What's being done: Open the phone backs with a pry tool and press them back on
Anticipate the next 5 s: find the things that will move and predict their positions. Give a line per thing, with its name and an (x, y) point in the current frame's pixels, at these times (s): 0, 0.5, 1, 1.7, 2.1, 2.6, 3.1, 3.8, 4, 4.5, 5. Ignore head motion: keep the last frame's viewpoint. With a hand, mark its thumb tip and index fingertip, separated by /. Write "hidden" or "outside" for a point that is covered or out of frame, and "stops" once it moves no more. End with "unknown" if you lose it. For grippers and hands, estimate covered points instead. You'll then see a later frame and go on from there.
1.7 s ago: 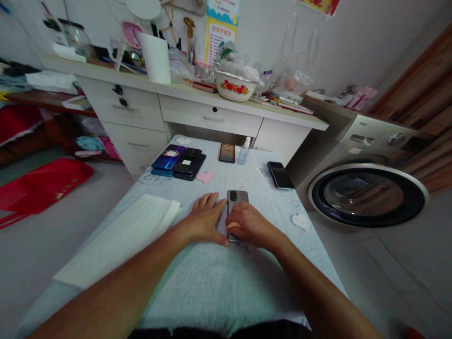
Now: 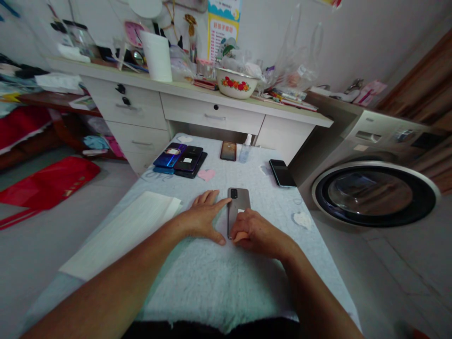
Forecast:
right hand: (237, 239)/(236, 245) (233, 241)/(228, 242) (248, 240)/(243, 239) (234, 240)/(231, 238) (244, 239)/(241, 239) (236, 239)/(233, 238) (249, 239)/(247, 239) (241, 239)/(238, 239) (235, 239)/(232, 238) (244, 240)/(242, 239) (235, 237)/(229, 237)

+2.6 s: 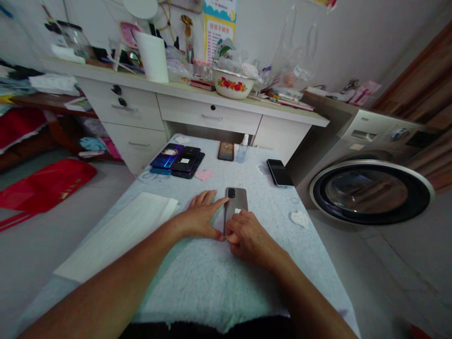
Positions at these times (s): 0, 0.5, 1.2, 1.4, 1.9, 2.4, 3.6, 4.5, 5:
small orange pry tool: (232, 239) (244, 238) (237, 239) (232, 239) (240, 238) (229, 239) (247, 238) (246, 237) (253, 236)
right hand: (233, 239)/(230, 238) (246, 239)/(244, 238) (238, 239)/(235, 239) (232, 239)/(229, 238) (241, 239)/(239, 238) (232, 237)/(227, 237) (249, 238)/(245, 238) (247, 238)/(244, 238) (255, 237)/(252, 238)

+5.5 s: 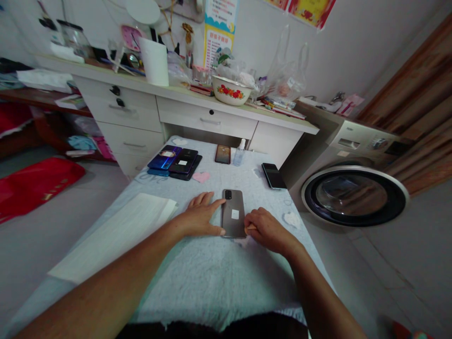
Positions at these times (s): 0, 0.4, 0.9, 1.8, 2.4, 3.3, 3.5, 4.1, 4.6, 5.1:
small orange pry tool: (251, 228) (248, 212) (248, 204) (247, 201) (247, 203) (247, 202) (248, 205) (247, 203) (247, 199) (248, 206)
right hand: (251, 228)/(249, 232) (248, 213)/(247, 216) (245, 204)/(243, 206) (243, 200)/(242, 202) (243, 203)/(243, 203) (243, 202)/(243, 203) (244, 204)/(243, 207) (244, 203)/(243, 204) (243, 199)/(243, 200) (244, 208)/(243, 209)

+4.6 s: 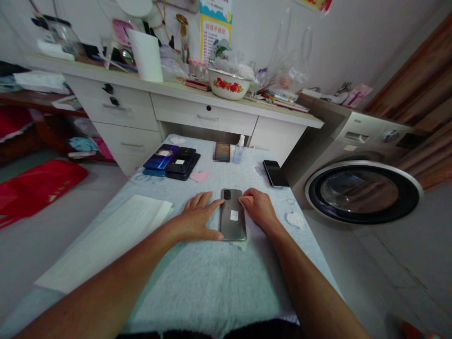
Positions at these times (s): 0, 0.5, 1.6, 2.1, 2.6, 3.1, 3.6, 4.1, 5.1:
small orange pry tool: (246, 199) (248, 206) (252, 218) (250, 213) (252, 220) (253, 226) (253, 223) (247, 206) (239, 215)
right hand: (243, 198)/(243, 199) (244, 208)/(243, 210) (245, 220)/(245, 221) (244, 213)/(244, 215) (247, 224)/(246, 226) (246, 235)/(248, 235) (247, 229)/(247, 229) (241, 205)/(241, 206) (236, 217)/(232, 219)

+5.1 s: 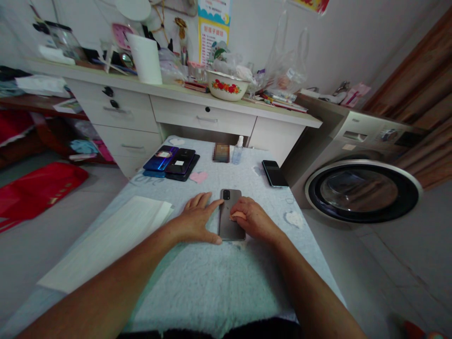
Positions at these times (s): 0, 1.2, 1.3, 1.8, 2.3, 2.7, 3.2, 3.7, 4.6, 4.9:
small orange pry tool: (238, 215) (236, 211) (238, 208) (236, 194) (236, 195) (243, 204) (243, 193) (245, 192) (244, 191) (241, 189)
right hand: (235, 216)/(231, 219) (232, 210)/(228, 212) (233, 208)/(230, 210) (235, 194)/(231, 198) (233, 195)/(231, 198) (240, 209)/(236, 211) (239, 194)/(237, 194) (241, 195)/(239, 195) (240, 193)/(239, 193) (238, 189)/(236, 190)

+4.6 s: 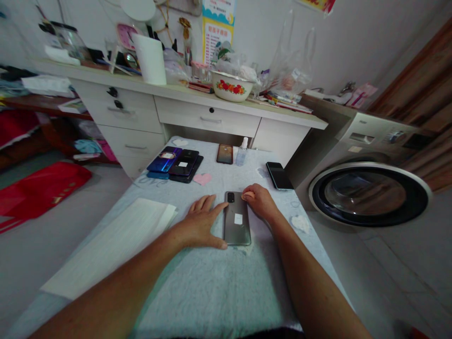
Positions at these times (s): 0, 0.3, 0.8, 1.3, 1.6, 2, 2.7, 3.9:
small orange pry tool: (249, 194) (245, 191) (238, 191) (236, 190) (233, 190) (229, 192) (230, 193) (235, 191)
right hand: (244, 196)/(243, 196) (242, 192)/(240, 192) (235, 190)/(233, 192) (233, 189)/(230, 190) (229, 189)/(228, 190) (225, 191)/(223, 193) (226, 192)/(225, 195) (231, 190)/(229, 193)

